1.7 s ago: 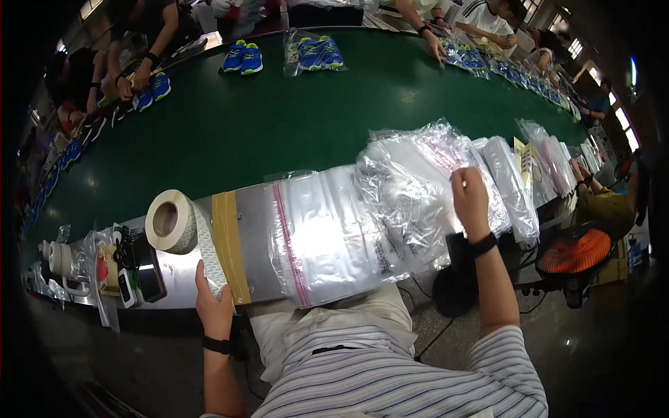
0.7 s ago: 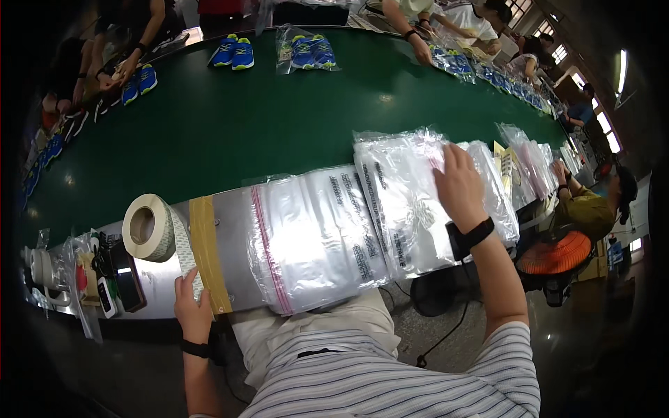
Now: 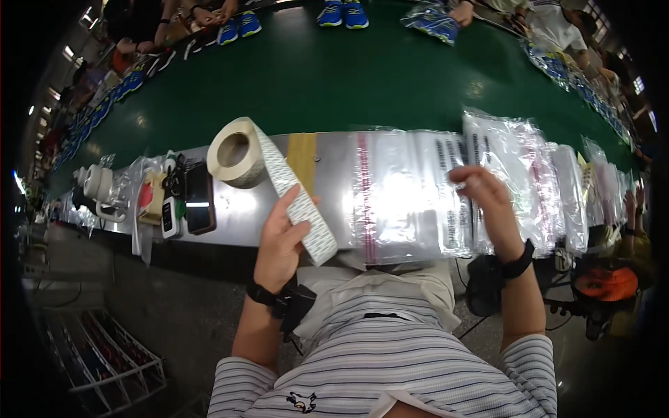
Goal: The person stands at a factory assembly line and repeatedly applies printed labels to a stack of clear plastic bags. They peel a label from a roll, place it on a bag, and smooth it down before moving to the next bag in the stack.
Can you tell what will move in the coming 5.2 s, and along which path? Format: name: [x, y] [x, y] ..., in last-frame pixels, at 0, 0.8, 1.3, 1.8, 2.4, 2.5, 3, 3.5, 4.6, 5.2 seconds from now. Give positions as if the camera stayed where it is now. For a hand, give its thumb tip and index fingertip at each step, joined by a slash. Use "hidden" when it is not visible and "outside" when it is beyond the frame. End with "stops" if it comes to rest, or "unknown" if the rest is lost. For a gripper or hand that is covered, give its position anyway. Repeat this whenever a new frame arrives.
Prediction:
clear bag with pink strip: [408, 195] [408, 195] [408, 195] [408, 195] [408, 195] [412, 191] [417, 181] [417, 188] [511, 183] [511, 183]
small white label: hidden [337, 256] hidden hidden hidden hidden [406, 195] hidden hidden hidden
left hand: [305, 224]/[299, 189] [344, 253]/[334, 235] [334, 240]/[331, 231] [378, 262]/[373, 232] [371, 266]/[368, 234] [366, 263]/[365, 234] [409, 184]/[421, 181] [369, 184]/[390, 185] [327, 227]/[301, 199] [269, 171]/[281, 167]
right hand: [467, 183]/[452, 177] [350, 251]/[348, 246] [347, 245]/[346, 240] [383, 214]/[406, 195] [402, 208]/[408, 207] [417, 205]/[420, 207] [455, 199]/[448, 202] [420, 223]/[423, 210] [352, 249]/[356, 225] [383, 252]/[388, 253]

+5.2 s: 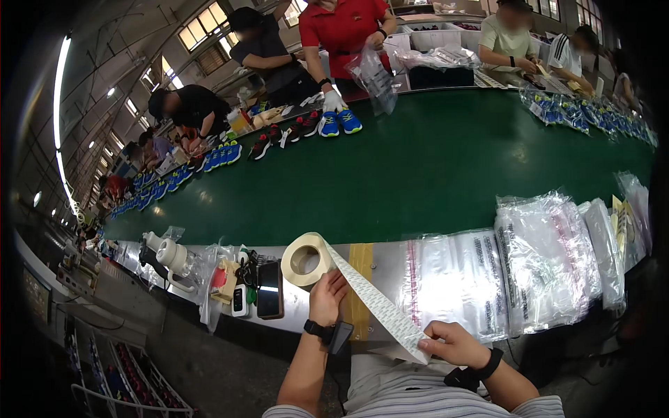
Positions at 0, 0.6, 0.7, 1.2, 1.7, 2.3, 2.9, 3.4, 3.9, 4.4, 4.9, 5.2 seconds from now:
crumpled clear plastic bag: hidden hidden hidden [200, 266] [200, 266] [200, 266] [206, 257] [261, 141] [349, 160] stops
small white label: hidden [404, 335] [400, 336] [352, 311] [243, 290] [230, 266] [220, 247] [307, 154] [262, 262] [305, 325] [162, 298] [156, 279]
left hand: [331, 274]/[342, 270] [404, 340]/[402, 326] [404, 337]/[402, 327] [341, 307]/[349, 308] [238, 291]/[225, 282] [200, 295]/[209, 306] [213, 244]/[218, 260] [294, 154]/[295, 158] [249, 265]/[265, 264] [284, 330]/[304, 310] [154, 299]/[164, 304] [149, 282]/[159, 288]
right hand: [422, 341]/[427, 342] [409, 335]/[409, 333] [407, 333]/[408, 330] [408, 341]/[414, 338] [443, 320]/[442, 316] [444, 310]/[446, 307] [445, 311]/[446, 310] [452, 312]/[453, 310] [443, 311]/[446, 304] [443, 312]/[443, 304] [420, 208]/[429, 205] [369, 188]/[383, 186]

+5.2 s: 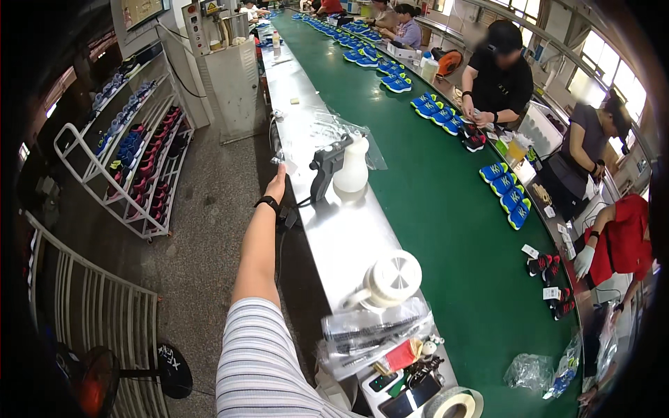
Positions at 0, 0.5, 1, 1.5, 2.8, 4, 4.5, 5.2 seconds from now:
flat clear plastic bag: [345, 139] [345, 139] [318, 102] [479, 217] outside stops
small white label: [291, 166] [295, 118] [301, 68] [522, 218] outside outside hidden hidden
left hand: [279, 164]/[280, 172] [318, 153]/[301, 152] [296, 65]/[316, 86] [528, 209]/[511, 213] outside outside outside outside
right hand: outside outside [508, 417]/[512, 417] outside outside outside outside unknown

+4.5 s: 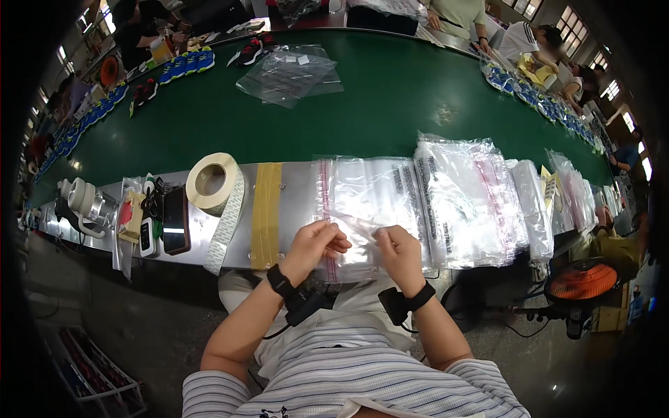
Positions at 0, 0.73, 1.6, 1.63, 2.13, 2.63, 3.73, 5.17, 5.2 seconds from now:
clear bag with pink strip: [372, 214] [464, 201] [465, 203] [465, 203] [465, 203] [465, 203] [465, 203] hidden hidden
clear bag with pink strip: hidden [368, 216] [368, 216] [368, 216] [368, 216] [368, 216] [371, 204] [463, 204] [463, 204]
small white label: hidden hidden hidden hidden [296, 281] hidden [375, 205] hidden hidden
left hand: [330, 217]/[346, 235] [320, 255]/[307, 219] [269, 282]/[272, 283] [276, 280]/[280, 280] [297, 277]/[289, 261] [305, 260]/[307, 249] [367, 190]/[393, 212] [289, 269]/[296, 265] [288, 270]/[293, 266]
right hand: [379, 233]/[377, 233] [504, 230]/[503, 240] [300, 285]/[296, 276] [299, 287]/[295, 279] [310, 281]/[309, 275] [336, 267]/[342, 263] [376, 221]/[371, 222] [317, 279]/[315, 275] [310, 281]/[307, 278]

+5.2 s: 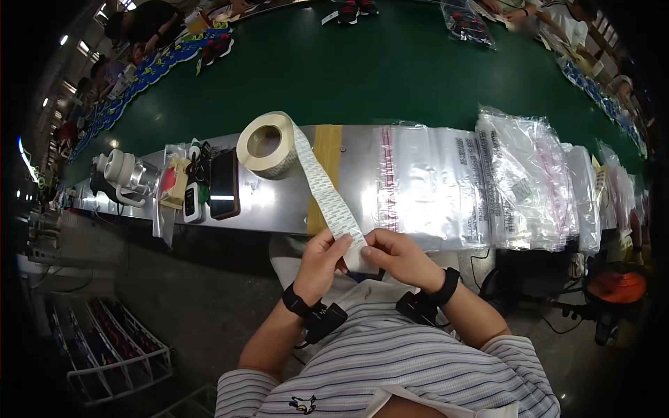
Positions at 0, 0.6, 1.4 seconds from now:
left hand: [347, 238]/[352, 234] [335, 216]/[338, 217] [397, 254]/[393, 220]
right hand: [371, 250]/[368, 247] [366, 237]/[371, 235] [413, 200]/[427, 194]

